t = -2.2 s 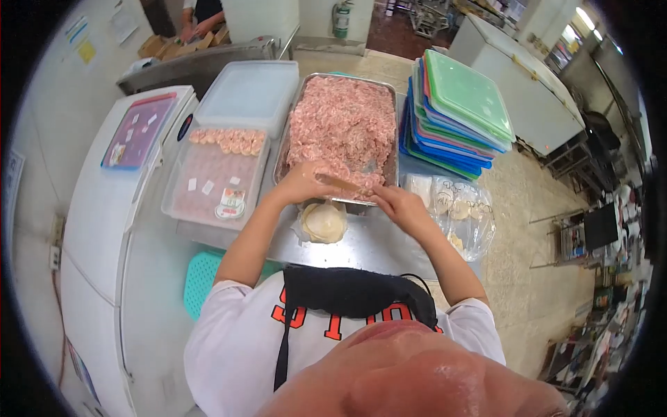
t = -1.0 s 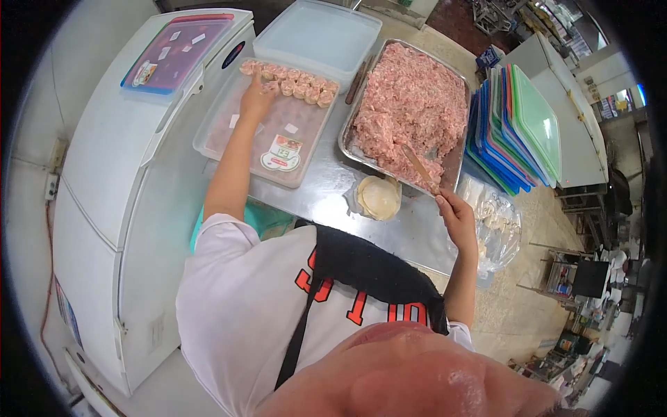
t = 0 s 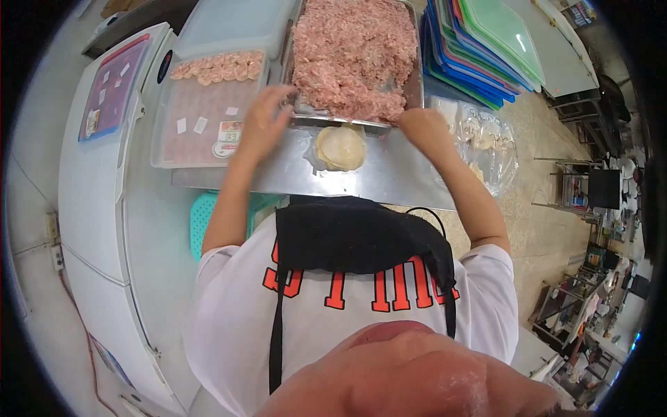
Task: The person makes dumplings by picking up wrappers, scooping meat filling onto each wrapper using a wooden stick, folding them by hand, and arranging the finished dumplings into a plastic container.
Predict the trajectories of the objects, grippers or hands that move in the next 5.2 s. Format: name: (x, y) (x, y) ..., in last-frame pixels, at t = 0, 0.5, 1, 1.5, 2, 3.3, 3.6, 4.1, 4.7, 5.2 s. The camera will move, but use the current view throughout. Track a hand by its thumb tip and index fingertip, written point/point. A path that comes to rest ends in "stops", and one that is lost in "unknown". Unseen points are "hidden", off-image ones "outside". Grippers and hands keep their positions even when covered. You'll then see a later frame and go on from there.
wooden spreading stick: (384, 121) (372, 124) (379, 124) (356, 114) (354, 88) (368, 91) (378, 113) (367, 89) (350, 90) (386, 98)
meat dumpling in a round wrapper: hidden (353, 149) (344, 147) (332, 139) (320, 85) (328, 91) (328, 90) (331, 85) (294, 80) (186, 85)
left hand: (288, 110)/(287, 87) (347, 154)/(347, 143) (334, 128)/(330, 125) (330, 123)/(333, 115) (286, 60)/(321, 55) (347, 106)/(343, 91) (338, 102)/(333, 81) (342, 101)/(342, 76) (308, 93)/(304, 74) (194, 84)/(175, 75)
right hand: (411, 118)/(415, 120) (399, 122)/(402, 121) (406, 114)/(409, 114) (371, 108)/(379, 113) (385, 104)/(383, 95) (403, 110)/(397, 99) (405, 112)/(402, 105) (406, 108)/(403, 96) (390, 110)/(387, 99) (403, 117)/(403, 111)

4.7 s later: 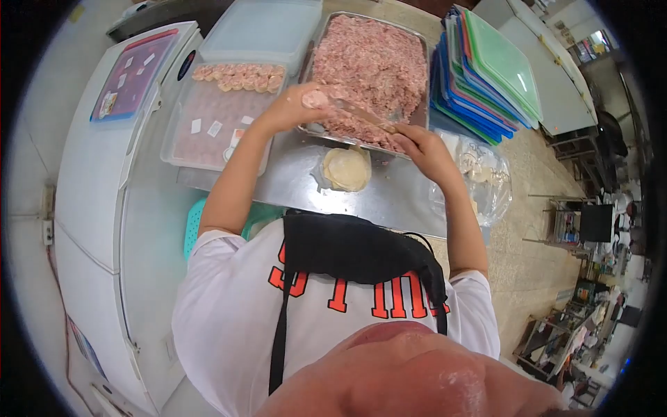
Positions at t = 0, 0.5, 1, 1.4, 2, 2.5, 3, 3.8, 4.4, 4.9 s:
wooden spreading stick: (365, 115) (395, 126) (404, 145) (392, 147) (392, 132) (392, 150) (385, 141) (373, 126) (399, 111) (386, 124)
meat dumpling in a round wrapper: (315, 99) (208, 87) (216, 83) stops
meat dumpling in a round wrapper: hidden hidden hidden (351, 169) (355, 166) (302, 133) (270, 120) (333, 114) (357, 100) (370, 117)
left hand: (326, 112)/(324, 94) (215, 87)/(198, 75) (225, 84)/(217, 65) (337, 157)/(343, 142) (357, 148)/(359, 144) (295, 122)/(294, 114) (259, 113)/(259, 104) (306, 83)/(335, 81) (338, 79)/(348, 74) (372, 123)/(371, 107)
right hand: (399, 137)/(396, 126) (409, 145)/(409, 140) (424, 147)/(430, 155) (416, 149)/(420, 152) (416, 139)/(418, 141) (415, 148)/(418, 151) (350, 135)/(352, 135) (394, 140)/(392, 130) (420, 130)/(415, 125) (415, 135)/(406, 126)

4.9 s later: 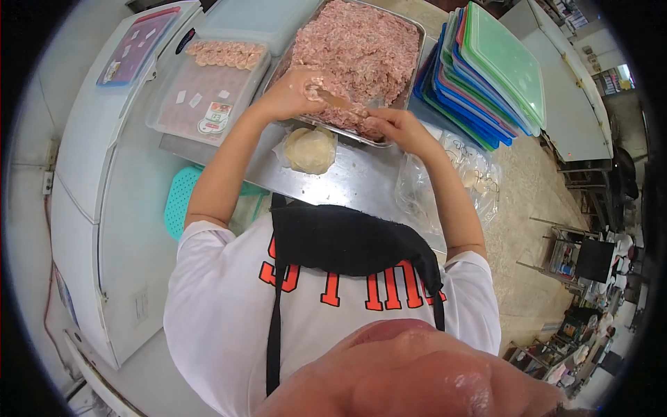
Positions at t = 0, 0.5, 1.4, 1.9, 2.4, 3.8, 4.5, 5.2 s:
wooden spreading stick: (342, 103) (365, 107) (312, 93) (352, 105) (341, 106) (354, 121) (345, 132) (369, 124)
meat dumpling in a round wrapper: (315, 92) (309, 91) (283, 81) (201, 67) (194, 58) stops
meat dumpling in a round wrapper: hidden hidden hidden hidden hidden (314, 151) (299, 132) (283, 133)
left hand: (323, 100)/(327, 84) (322, 102)/(313, 72) (295, 95)/(298, 77) (205, 74)/(203, 58) (197, 57)/(184, 41) (306, 150)/(306, 144) (293, 123)/(298, 124) (283, 132)/(282, 123)
right hand: (372, 117)/(366, 107) (393, 123)/(393, 120) (345, 117)/(347, 105) (359, 124)/(368, 118) (346, 127)/(353, 123) (378, 122)/(382, 123) (372, 129)/(376, 132) (376, 122)/(387, 127)

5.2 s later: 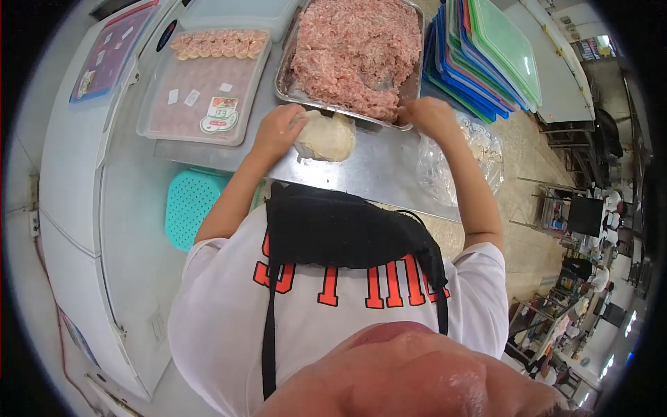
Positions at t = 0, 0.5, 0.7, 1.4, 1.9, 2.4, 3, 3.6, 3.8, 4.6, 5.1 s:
wooden spreading stick: (392, 108) (362, 114) (378, 107) (385, 98) (393, 100) (379, 97) (373, 80) (357, 78) (364, 75) (358, 84) (373, 105)
meat dumpling in a round wrapper: (306, 123) (324, 131) (322, 136) (270, 145) (280, 150) (328, 137) (322, 75) (317, 65) (318, 65) (323, 70) (323, 68)
left hand: (307, 122)/(304, 113) (318, 135)/(319, 123) (330, 146)/(330, 134) (275, 125)/(271, 120) (287, 127)/(283, 127) (331, 138)/(330, 136) (312, 58)/(321, 53) (280, 36)/(314, 34) (285, 29)/(318, 33) (339, 86)/(347, 66) (338, 83)/(331, 59)
right hand: (400, 107)/(409, 111) (379, 108)/(389, 110) (386, 104)/(393, 108) (387, 97)/(396, 101) (402, 99)/(411, 103) (394, 99)/(401, 103) (386, 88)/(388, 107) (385, 98)/(386, 90) (388, 93)/(390, 85) (384, 100)/(378, 90) (392, 112)/(394, 104)

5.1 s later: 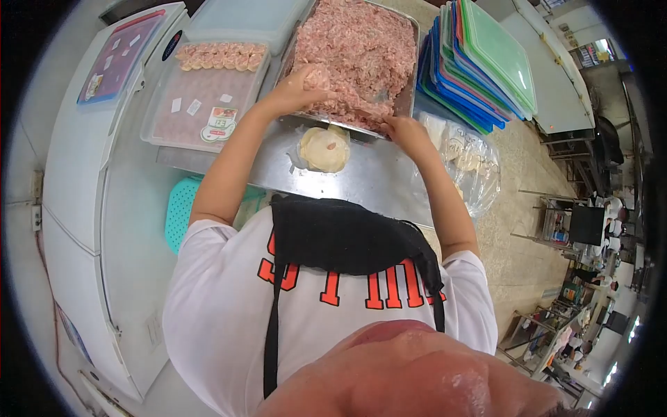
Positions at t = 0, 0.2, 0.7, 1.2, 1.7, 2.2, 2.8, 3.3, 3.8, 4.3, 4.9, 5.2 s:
wooden spreading stick: (367, 117) (378, 99) (350, 102) (363, 112) (391, 110) (320, 89) (302, 103) (321, 117) (327, 119) (374, 123) (385, 121) (371, 131)
meat dumpling in a round wrapper: (316, 80) (323, 85) (324, 89) (342, 98) (330, 91) (294, 79) (225, 87) (177, 64) stops
left hand: (330, 94)/(324, 71) (336, 96)/(338, 65) (335, 102)/(329, 83) (358, 114)/(361, 91) (346, 106)/(348, 76) (307, 96)/(307, 69) (227, 101)/(229, 80) (177, 63)/(169, 49) (171, 63)/(171, 53) (186, 63)/(180, 48) (335, 147)/(339, 140) (336, 147)/(338, 143)
right hand: (385, 123)/(387, 116) (401, 116)/(398, 109) (382, 117)/(382, 107) (400, 127)/(393, 115) (411, 118)/(402, 119) (368, 109)/(369, 95) (313, 120)/(318, 113) (332, 143)/(330, 140) (340, 144)/(338, 142) (396, 138)/(402, 135) (407, 121)/(412, 123) (394, 128)/(397, 128)

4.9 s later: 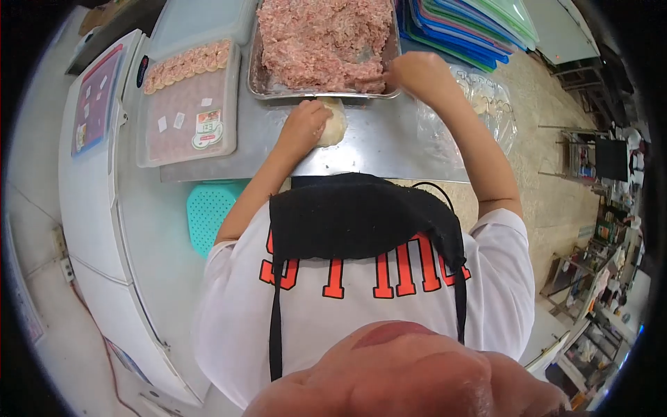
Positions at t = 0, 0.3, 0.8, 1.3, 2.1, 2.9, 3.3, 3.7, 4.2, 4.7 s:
wooden spreading stick: (370, 79) (359, 94) (358, 67) (357, 93) (364, 74) (318, 85) (323, 61) (325, 60) (325, 53) (323, 60)
meat dumpling in a round wrapper: (329, 122) (327, 123) (314, 122) (323, 120) (289, 106) (236, 90) (308, 48) (291, 58) (288, 53) (289, 62)
left hand: (325, 119)/(329, 111) (327, 119)/(327, 115) (314, 87)/(315, 76) (328, 129)/(331, 117) (269, 93)/(275, 87) (211, 88)/(214, 79) (254, 33)/(282, 21) (240, 41)/(277, 30) (292, 58)/(284, 29) (302, 72)/(293, 57)
right hand: (394, 73)/(401, 75) (383, 84)/(387, 84) (388, 70)/(391, 70) (376, 79)/(384, 81) (376, 74)/(385, 75) (334, 82)/(343, 84) (340, 69)/(339, 72) (361, 75)/(358, 64) (360, 62)/(358, 63) (360, 75)/(353, 60)

